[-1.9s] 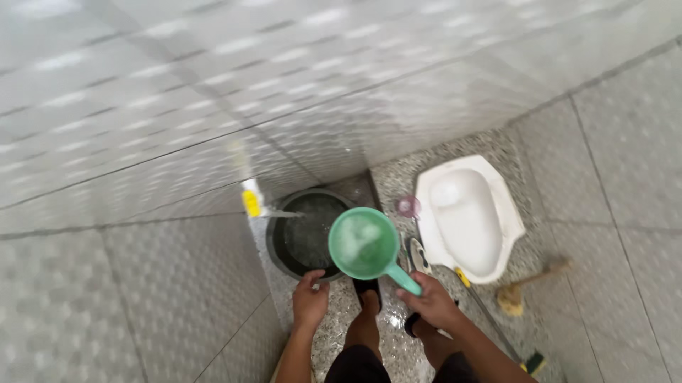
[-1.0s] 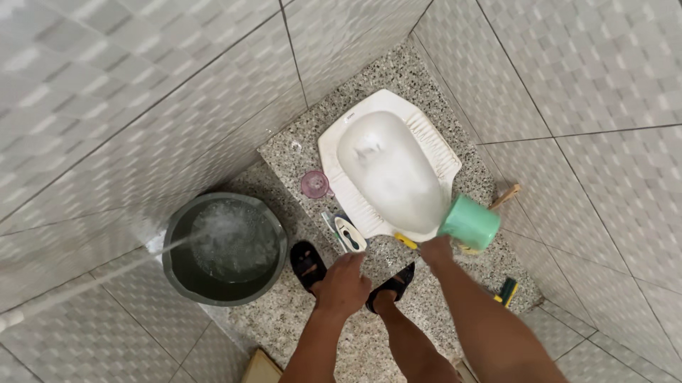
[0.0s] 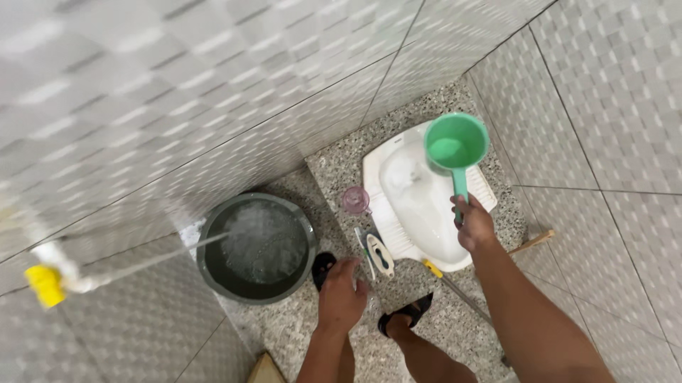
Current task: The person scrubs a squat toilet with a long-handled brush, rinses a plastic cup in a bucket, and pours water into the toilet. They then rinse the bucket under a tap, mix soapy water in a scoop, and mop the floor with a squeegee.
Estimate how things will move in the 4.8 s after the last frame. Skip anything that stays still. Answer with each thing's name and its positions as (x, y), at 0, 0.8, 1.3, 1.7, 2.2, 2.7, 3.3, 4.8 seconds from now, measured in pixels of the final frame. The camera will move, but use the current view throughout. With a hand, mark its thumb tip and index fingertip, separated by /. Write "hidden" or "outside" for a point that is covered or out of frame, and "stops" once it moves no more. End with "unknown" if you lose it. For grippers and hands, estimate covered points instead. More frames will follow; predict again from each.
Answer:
green plastic water scoop: (456, 144) (458, 87) stops
wooden-handled toilet brush: (526, 246) (526, 246) (526, 246) (526, 246) (532, 240) (532, 250) (526, 117) (593, 73)
left hand: (359, 280)/(356, 259) (372, 256)/(370, 241) (426, 259)/(428, 246) (428, 280)/(433, 269) (442, 276)/(446, 264) (432, 255)/(434, 242) (412, 228)/(413, 209) (371, 250)/(372, 239)
right hand: (459, 199)/(455, 192) (497, 166)/(509, 163) (444, 263)/(454, 277) (431, 258)/(437, 264) (496, 242)/(503, 246) (517, 231)/(530, 233) (530, 126)/(546, 130) (406, 257)/(396, 258)

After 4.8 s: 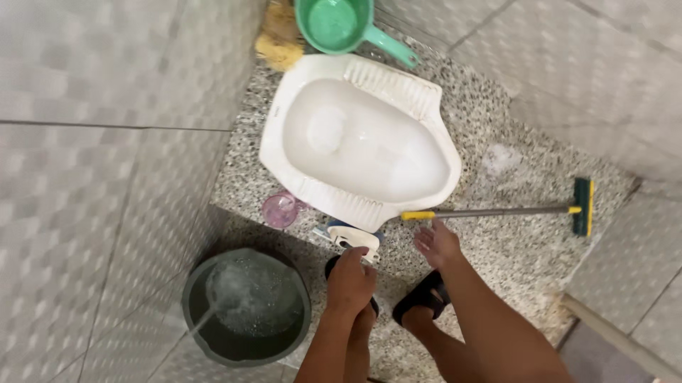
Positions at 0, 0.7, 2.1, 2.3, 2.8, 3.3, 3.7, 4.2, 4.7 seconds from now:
green and yellow long-handled squeegee: (506, 212) (542, 273) (523, 261) (492, 289) (493, 306) (504, 278) (531, 262) (515, 346) (541, 318)
left hand: (369, 265)/(365, 247) (479, 330)/(480, 303) outside/(541, 370) outside/(542, 363) outside/(553, 369) outside/(544, 365) outside/(542, 372) outside/(543, 367) outside/(550, 372)
right hand: (435, 218)/(426, 223) (509, 350)/(521, 333) (471, 351)/(513, 328) outside/(477, 367) outside (477, 376)/(502, 349) (501, 360)/(527, 336) outside outside

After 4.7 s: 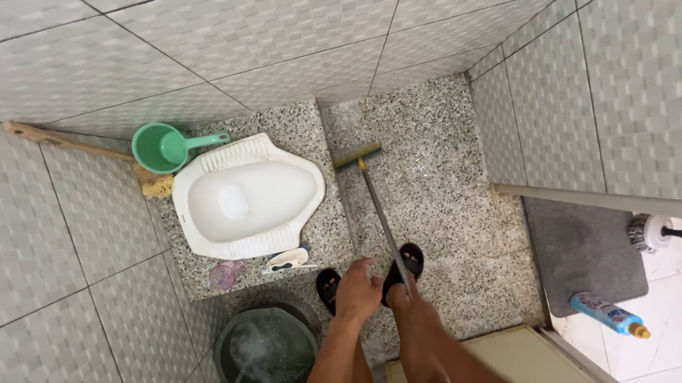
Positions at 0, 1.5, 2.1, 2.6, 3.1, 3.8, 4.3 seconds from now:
green and yellow long-handled squeegee: (387, 229) (394, 233) (402, 227) (407, 182) (427, 191) (436, 200) (430, 235)
left hand: (373, 276)/(371, 259) (412, 272)/(404, 262) (422, 261)/(414, 247) (415, 274)/(411, 260) (429, 273)/(423, 257) (441, 281)/(435, 265) (432, 275)/(427, 261)
right hand: (401, 305)/(408, 268) (418, 313)/(425, 290) (430, 307)/(436, 282) (431, 253)/(434, 229) (447, 266)/(456, 243) (454, 268)/(463, 243) (451, 319)/(460, 295)

